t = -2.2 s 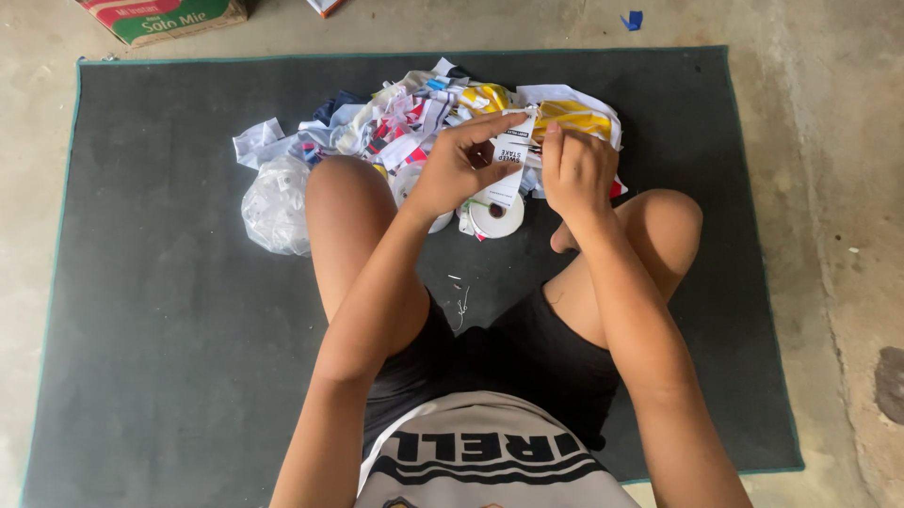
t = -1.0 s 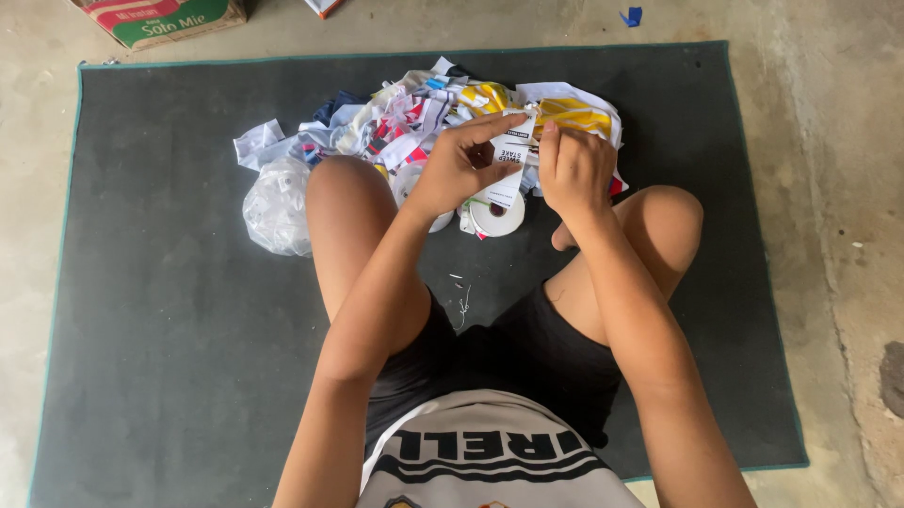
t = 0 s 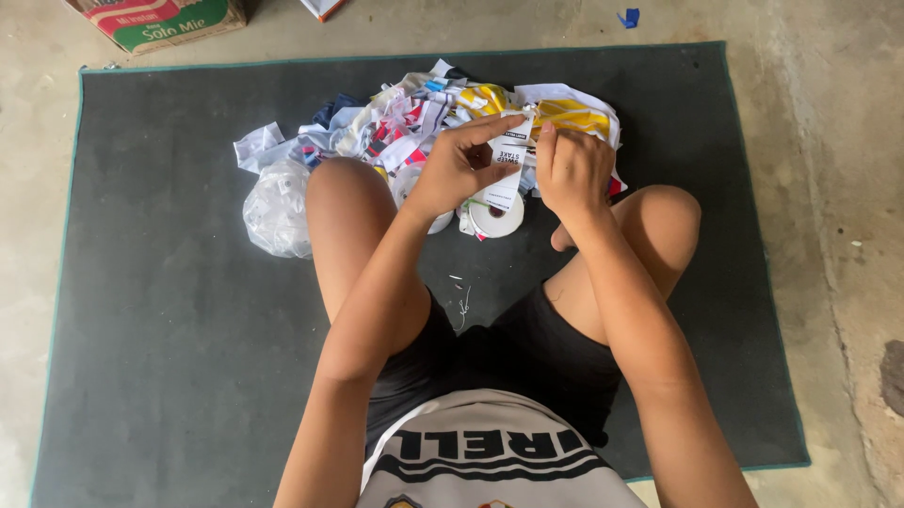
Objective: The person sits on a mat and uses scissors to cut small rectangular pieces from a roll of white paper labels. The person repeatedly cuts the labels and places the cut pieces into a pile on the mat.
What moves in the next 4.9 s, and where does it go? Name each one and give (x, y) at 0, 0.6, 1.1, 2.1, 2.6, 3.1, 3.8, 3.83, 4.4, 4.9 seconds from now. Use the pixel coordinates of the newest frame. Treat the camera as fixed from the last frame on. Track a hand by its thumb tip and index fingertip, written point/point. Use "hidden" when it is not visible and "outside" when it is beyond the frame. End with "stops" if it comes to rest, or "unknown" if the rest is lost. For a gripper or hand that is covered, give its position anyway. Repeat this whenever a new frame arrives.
red-handled thread snips: (534, 144) (533, 144) (532, 145) (530, 146) (529, 146) (529, 147) (543, 127) (542, 127) (551, 145) (571, 123)
white printed label strip: (507, 159) (507, 159) (508, 159) (509, 162) (509, 162) (509, 162) (512, 119) (512, 118) (510, 121) (524, 113)
cut white label piece: hidden hidden hidden hidden hidden hidden (500, 171) (500, 171) (499, 173) (438, 147)
left hand: (514, 171)/(521, 120) (515, 171)/(521, 121) (515, 171)/(521, 122) (517, 173)/(524, 124) (517, 175)/(525, 124) (517, 174)/(524, 124) (513, 169)/(513, 112) (514, 170)/(515, 113) (514, 168)/(517, 112) (449, 148)/(445, 145)
right hand: (549, 120)/(551, 159) (550, 119)/(551, 160) (548, 119)/(551, 160) (545, 123)/(550, 162) (542, 125)/(550, 163) (543, 125)/(549, 160) (563, 119)/(548, 146) (552, 124)/(539, 140) (519, 157)/(507, 120) (553, 117)/(526, 83)

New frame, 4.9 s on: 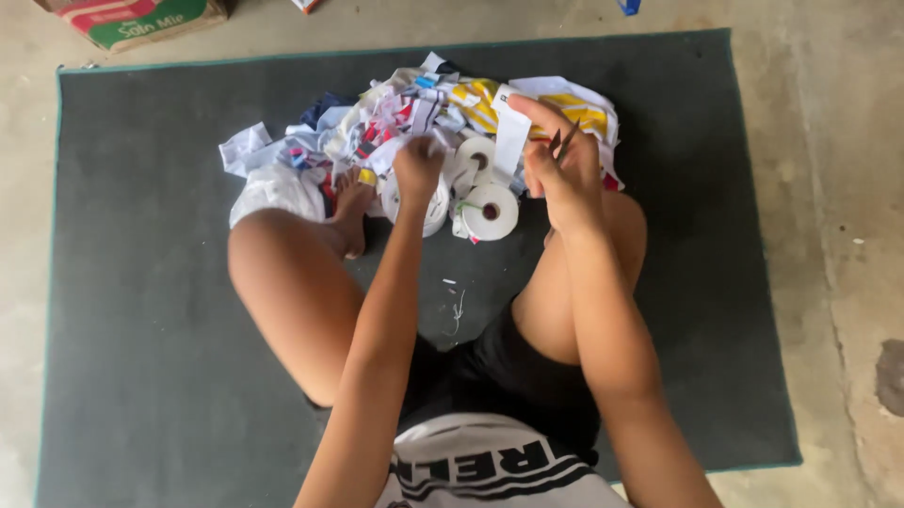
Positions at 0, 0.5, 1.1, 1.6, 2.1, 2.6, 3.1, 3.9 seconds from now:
red-handled thread snips: (559, 147) (599, 147) (589, 147) (530, 196) (525, 173) (521, 154) (518, 137) (532, 132)
white printed label strip: (510, 135) (518, 99) (513, 107) (481, 126) (467, 135) (460, 134) (455, 147) (489, 164)
cut white label piece: (428, 150) (415, 189) hidden hidden hidden hidden hidden hidden
left hand: (439, 151)/(436, 147) (417, 187)/(419, 180) (467, 164)/(458, 152) (485, 104)/(507, 77) (486, 151)/(490, 110) (474, 148)/(480, 125) (456, 133)/(468, 91) (498, 174)/(477, 91)
right hand: (539, 146)/(513, 100) (604, 142)/(546, 96) (578, 141)/(546, 93) (514, 213)/(466, 170) (581, 66)/(579, 66) (553, 101)/(559, 106) (530, 117)/(526, 154) (498, 151)/(504, 146)

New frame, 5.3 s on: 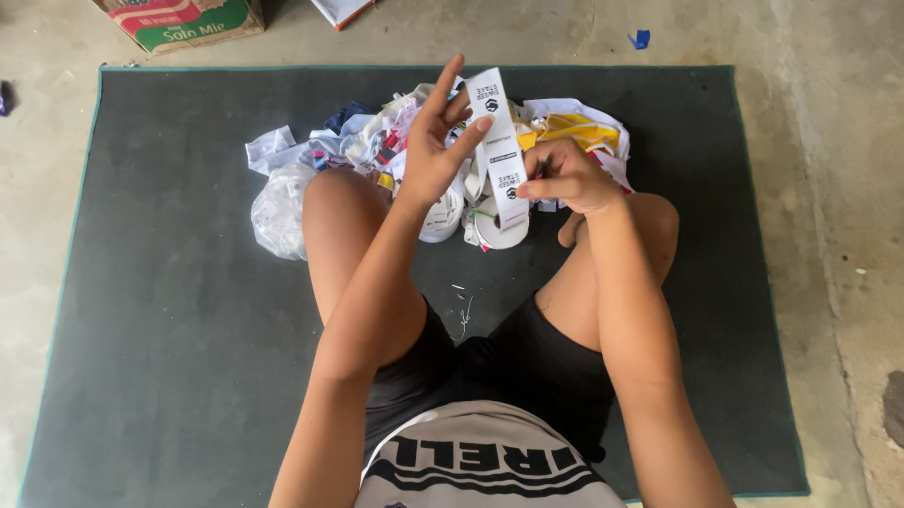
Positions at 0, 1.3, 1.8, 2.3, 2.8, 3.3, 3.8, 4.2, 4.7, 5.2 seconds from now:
red-handled thread snips: (544, 169) (576, 123) (557, 151) (549, 140) (542, 145) (543, 143) (540, 146) stops
white printed label strip: (497, 148) (521, 147) (514, 157) (499, 141) (508, 159) stops
left hand: (486, 119)/(459, 56) (516, 135)/(505, 93) (512, 144)/(514, 104) (498, 137)/(502, 99) (518, 155)/(519, 112) (516, 159)/(521, 112) (518, 166)/(528, 120) stops
right hand: (519, 192)/(526, 189) (544, 121)/(560, 130) (523, 162)/(537, 162) (571, 112)/(540, 136) (543, 124)/(543, 154) (548, 122)/(547, 154) (541, 125)/(548, 157) stops

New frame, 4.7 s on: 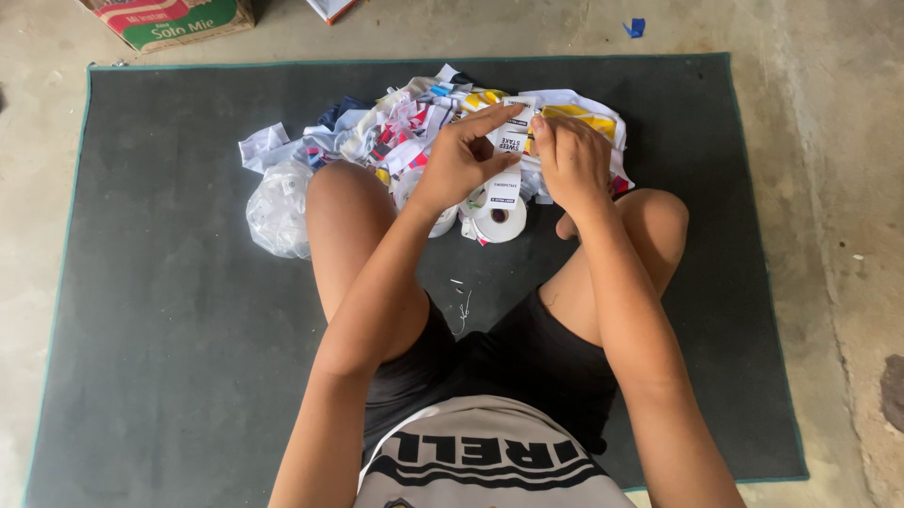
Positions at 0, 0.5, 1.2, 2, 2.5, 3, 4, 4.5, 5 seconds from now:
red-handled thread snips: (531, 138) (529, 138) (526, 133) (535, 131) (553, 137) (608, 105) (643, 107) (606, 117) (528, 161)
white printed label strip: (508, 155) (507, 157) (511, 156) (513, 102) (528, 107) (552, 103) (573, 83) (550, 115) (473, 124)
cut white label piece: hidden hidden hidden (504, 169) (504, 174) (494, 145) (419, 196) hidden hidden
left hand: (514, 159)/(521, 110) (514, 159)/(522, 111) (518, 163)/(526, 113) (514, 158)/(516, 102) (517, 164)/(519, 106) (497, 127)/(491, 102) (419, 196)/(406, 186) (451, 134)/(436, 128) (460, 108)/(462, 74)
right hand: (533, 115)/(545, 150) (530, 118)/(544, 149) (524, 122)/(541, 153) (542, 113)/(546, 150) (569, 114)/(521, 119) (650, 86)/(595, 64) (681, 107)/(643, 55) (633, 103)/(592, 77) (536, 145)/(489, 143)

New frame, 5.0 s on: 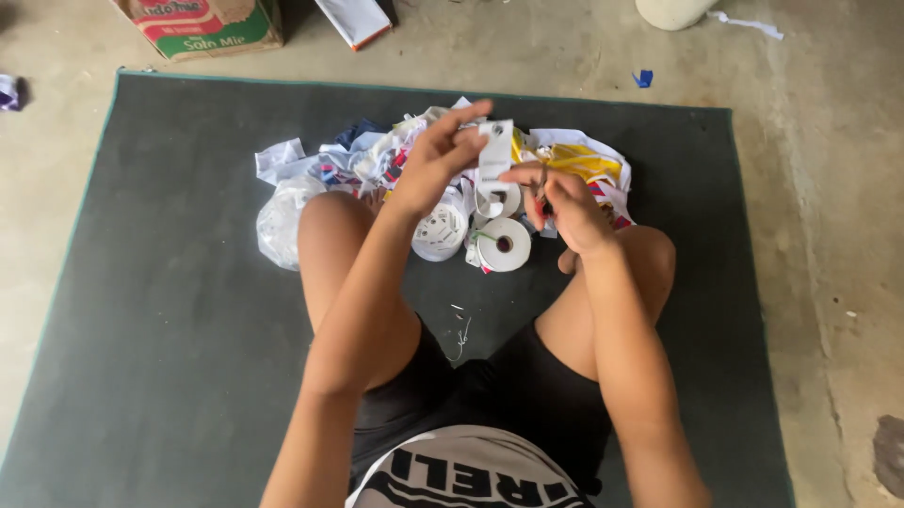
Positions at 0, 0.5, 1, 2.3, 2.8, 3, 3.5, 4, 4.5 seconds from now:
red-handled thread snips: (544, 195) (537, 211) (555, 164) hidden hidden hidden hidden hidden hidden
white printed label strip: (494, 155) (481, 166) (494, 180) (499, 202) stops
left hand: (483, 139)/(487, 107) (483, 158)/(479, 119) (498, 179)/(505, 138) (508, 197)/(517, 165) (506, 199)/(517, 167) (506, 199)/(516, 167) (505, 198)/(517, 168) (503, 196)/(513, 162) (503, 198)/(513, 156)
right hand: (555, 180)/(507, 174) (539, 199)/(501, 200) (578, 147)/(558, 180) (531, 169)/(528, 197) stops

